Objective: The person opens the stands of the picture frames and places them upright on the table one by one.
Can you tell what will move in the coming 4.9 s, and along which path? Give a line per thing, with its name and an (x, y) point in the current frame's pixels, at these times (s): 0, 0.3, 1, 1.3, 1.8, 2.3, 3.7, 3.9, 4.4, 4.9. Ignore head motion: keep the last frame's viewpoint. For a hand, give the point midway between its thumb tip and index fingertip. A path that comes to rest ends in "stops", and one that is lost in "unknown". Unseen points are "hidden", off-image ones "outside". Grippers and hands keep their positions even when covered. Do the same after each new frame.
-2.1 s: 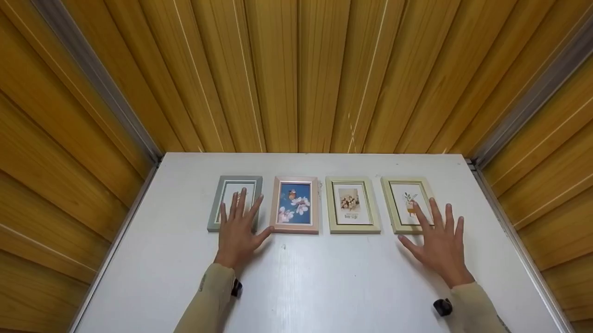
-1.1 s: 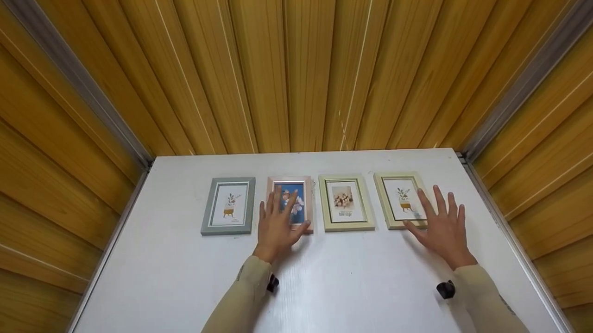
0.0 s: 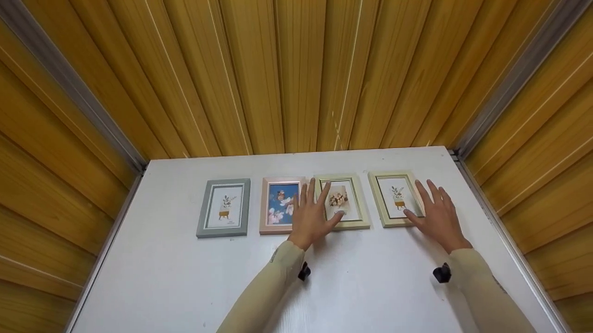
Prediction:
pale green picture frame with potted plant print: (397, 198) (397, 198) (397, 198) (397, 198) (397, 198) (398, 197) (402, 212) (403, 211) (406, 200) (405, 193)
left hand: (341, 200) (355, 196) (383, 195) (386, 197) (392, 206) (393, 210) (394, 223) (394, 224) (395, 217) (390, 208)
right hand: (417, 200) (419, 197) (426, 190) (426, 191) (425, 194) (425, 196) (427, 213) (427, 214) (431, 200) (434, 191)

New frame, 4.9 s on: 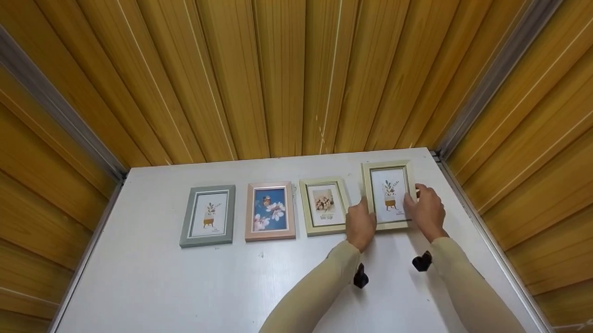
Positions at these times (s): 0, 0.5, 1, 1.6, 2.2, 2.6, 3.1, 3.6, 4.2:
left hand: (375, 211) (375, 209) (380, 203) (386, 207) (390, 213) (390, 213) (389, 210) stops
right hand: (417, 193) (414, 192) (408, 192) (403, 195) (402, 196) (403, 196) (400, 168) (375, 163) (370, 165)

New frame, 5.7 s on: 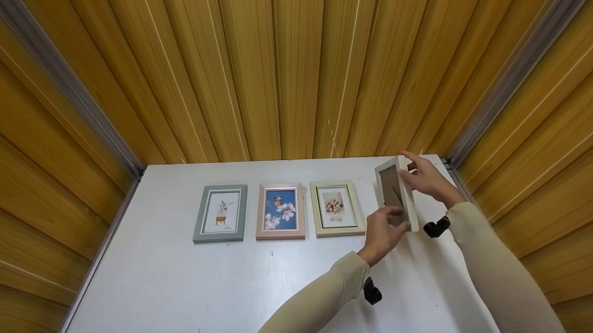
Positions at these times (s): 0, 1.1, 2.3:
left hand: (412, 220) (382, 215) (411, 201)

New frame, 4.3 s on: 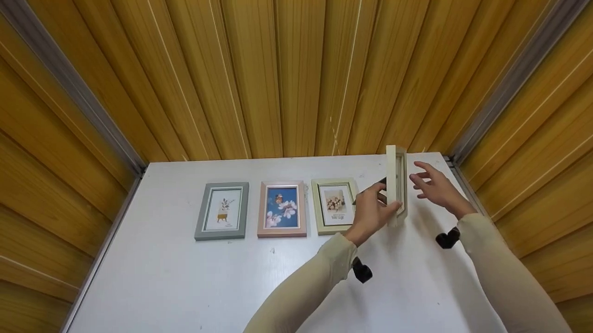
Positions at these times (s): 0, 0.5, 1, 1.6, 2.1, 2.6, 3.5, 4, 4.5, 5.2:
left hand: (401, 199) (392, 199) (385, 201) (383, 196) (385, 193) (390, 195) stops
right hand: (417, 171) (414, 179) (414, 184) (424, 182) stops

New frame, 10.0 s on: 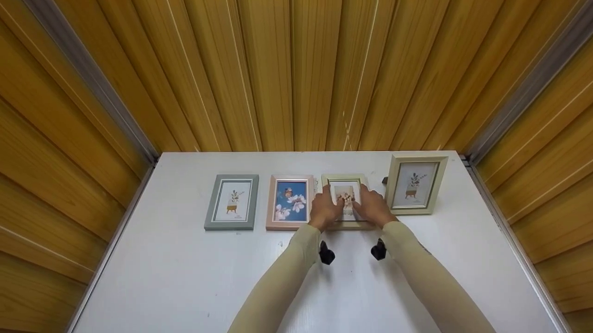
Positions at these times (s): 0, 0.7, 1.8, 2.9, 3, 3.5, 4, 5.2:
pale green picture frame with flower bouquet print: (347, 202) (347, 202) (347, 202) (349, 188) stops
left hand: (340, 195) (337, 207) (335, 207) (336, 198) (336, 198) (336, 198) (335, 196) (344, 196)
right hand: (363, 196) (368, 199) (371, 206) (376, 190) (376, 189) (377, 190) (376, 190) (368, 195)

